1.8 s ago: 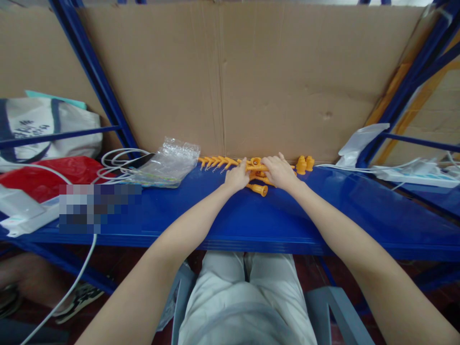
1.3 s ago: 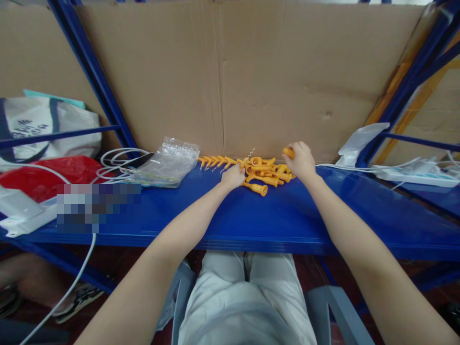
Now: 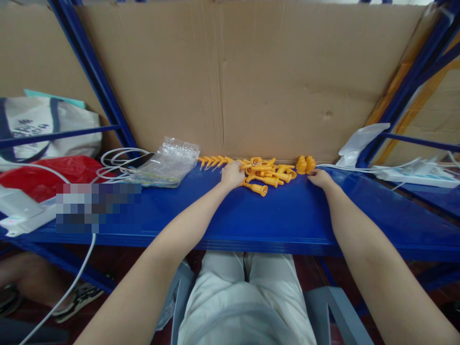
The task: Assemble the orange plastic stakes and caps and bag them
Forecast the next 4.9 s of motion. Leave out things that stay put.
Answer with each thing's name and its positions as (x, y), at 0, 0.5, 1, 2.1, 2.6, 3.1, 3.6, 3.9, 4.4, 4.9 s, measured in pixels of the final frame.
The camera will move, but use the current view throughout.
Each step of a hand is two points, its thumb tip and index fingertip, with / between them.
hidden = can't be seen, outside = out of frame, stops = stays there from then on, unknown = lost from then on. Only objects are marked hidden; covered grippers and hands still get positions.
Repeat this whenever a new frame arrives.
orange T-handle screw stake: (242, 166) (243, 166) (242, 166) (244, 154) (228, 150) (229, 156) (231, 155) (231, 155) (232, 156) (227, 158)
left hand: (241, 169)/(242, 168) (244, 167)/(242, 170) (243, 168)/(244, 172) (242, 160)/(245, 158) (231, 164)/(229, 154) (233, 167)/(232, 161) (231, 163)/(228, 156) (230, 162)/(228, 157) (238, 168)/(244, 164) (239, 168)/(234, 165)

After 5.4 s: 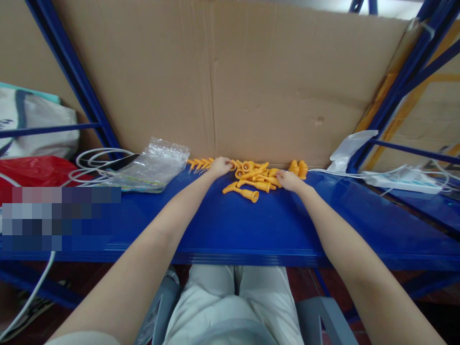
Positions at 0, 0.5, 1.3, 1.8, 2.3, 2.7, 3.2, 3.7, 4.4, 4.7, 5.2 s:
orange T-handle screw stake: (239, 165) (239, 156) (240, 155) (248, 156) (248, 154) (242, 142) (258, 146) (238, 146) (236, 162) (235, 164) (234, 165)
orange flared cap sleeve: (232, 164) (230, 152) (228, 156) (235, 156) (235, 157) (230, 144) (258, 159) (251, 164) (253, 169) stops
left hand: (230, 165)/(233, 166) (228, 153)/(229, 153) (227, 156)/(228, 155) (233, 155)/(235, 155) (231, 155)/(236, 156) (228, 144)/(230, 144) (254, 157)/(254, 156) (243, 166)/(249, 157) (230, 166)/(239, 146) (233, 167)/(237, 150) (234, 171)/(234, 156)
right hand: (278, 174)/(274, 176) (277, 174)/(274, 176) (278, 174)/(275, 177) (277, 174)/(274, 175) (276, 174)/(273, 175) (277, 171)/(275, 170) (261, 147)/(249, 146) (247, 167)/(247, 162) (249, 173)/(247, 167) (251, 174)/(249, 165) (252, 173)/(251, 168)

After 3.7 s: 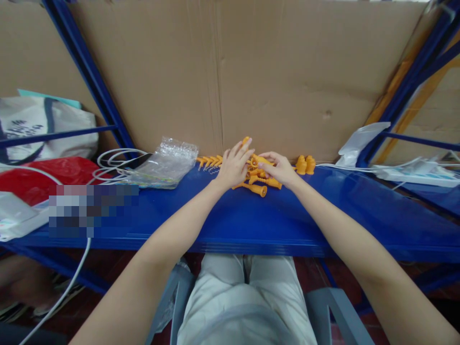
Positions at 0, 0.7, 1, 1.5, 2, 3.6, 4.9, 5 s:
orange T-handle screw stake: (246, 142) (244, 158) (242, 160) (242, 161) (237, 162) (229, 158) (226, 154) (227, 154)
orange flared cap sleeve: (259, 159) (260, 164) (260, 166) (261, 166) (274, 160) (303, 169) hidden hidden
left hand: (251, 161)/(256, 153) (238, 162)/(246, 142) (241, 163)/(245, 147) (242, 166)/(242, 152) (238, 166)/(236, 155) (231, 160)/(232, 154) (226, 165)/(232, 160) (227, 165)/(232, 158)
right hand: (255, 162)/(255, 158) (257, 168)/(254, 163) (259, 169)/(256, 161) (260, 168)/(258, 163) (271, 163)/(269, 158) (303, 172)/(306, 172) (285, 169)/(282, 170) (285, 170)/(283, 170)

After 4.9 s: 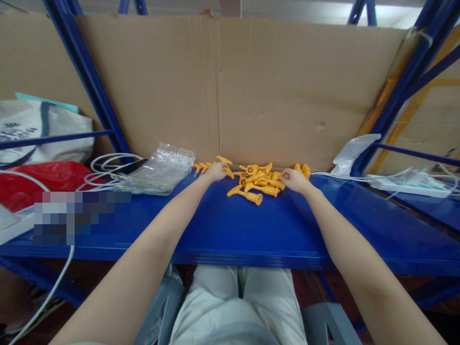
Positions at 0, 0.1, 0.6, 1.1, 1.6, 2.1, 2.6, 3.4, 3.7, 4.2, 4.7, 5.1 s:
orange T-handle screw stake: hidden hidden hidden hidden hidden hidden (243, 166) (231, 157) (233, 157) (243, 155) (240, 163) (238, 167)
orange flared cap sleeve: hidden hidden hidden hidden hidden hidden hidden (233, 171) (235, 176) (250, 172) (255, 171) (256, 176)
right hand: (281, 178)/(278, 178) (282, 178)/(279, 179) (281, 180)/(278, 179) (281, 179)/(279, 179) (281, 180)/(279, 180) (282, 180)/(279, 180) (281, 179)/(278, 180) (282, 178)/(280, 179) (284, 167)/(282, 166) (250, 170)/(248, 167) (254, 172)/(254, 170) (251, 179)/(249, 176)

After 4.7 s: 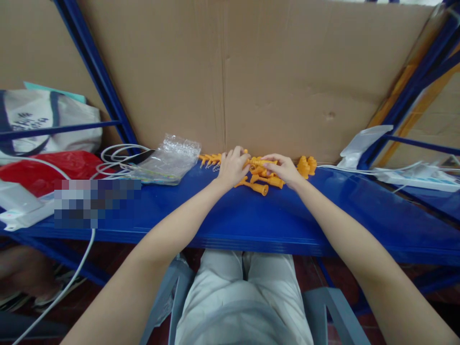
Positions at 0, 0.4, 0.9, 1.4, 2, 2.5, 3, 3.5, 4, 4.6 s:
orange T-handle screw stake: (246, 154) (244, 158) (245, 161) (246, 163) (255, 165) (255, 164) (255, 166) stops
orange flared cap sleeve: (261, 162) (261, 168) (261, 166) (263, 169) (268, 173) stops
left hand: (246, 163)/(249, 158) (242, 166)/(248, 158) (242, 166)/(248, 153) (244, 168)/(251, 154) (253, 168)/(262, 152) (252, 169)/(260, 150) (252, 169)/(263, 152) (247, 164)/(264, 146) stops
right hand: (259, 163)/(259, 161) (256, 171)/(255, 168) (257, 168)/(256, 164) (257, 173)/(260, 172) (257, 184)/(272, 189) (261, 177)/(267, 181) (260, 182)/(271, 187) (259, 181)/(271, 186) (260, 183)/(271, 188) (262, 180)/(270, 184)

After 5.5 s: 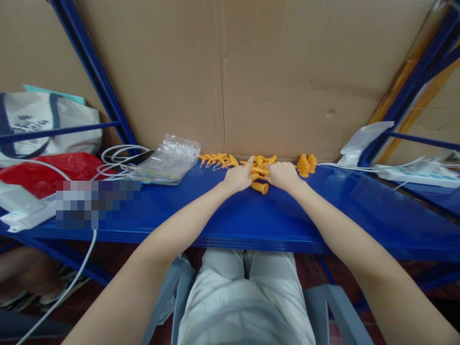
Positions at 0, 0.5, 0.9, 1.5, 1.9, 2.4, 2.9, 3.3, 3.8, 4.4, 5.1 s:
orange flared cap sleeve: (263, 172) (262, 171) (259, 170) (260, 169) (261, 168) (262, 169) (260, 169) (260, 169) (266, 167) (288, 166) (316, 173)
left hand: (249, 173)/(250, 155) (246, 172)/(247, 155) (245, 171)/(245, 155) (246, 172)/(243, 159) (250, 174)/(247, 169) (250, 173)/(250, 173) (246, 171)/(247, 173) (247, 169)/(247, 175) (250, 170)/(251, 175) stops
right hand: (264, 173)/(268, 171) (261, 174)/(264, 169) (261, 173)/(263, 171) (263, 173)/(264, 168) (265, 169)/(263, 164) (265, 170)/(264, 166) (263, 172)/(262, 171) (263, 170)/(261, 170) (267, 169)/(265, 168) (283, 167)/(282, 167) (315, 169)/(312, 169)

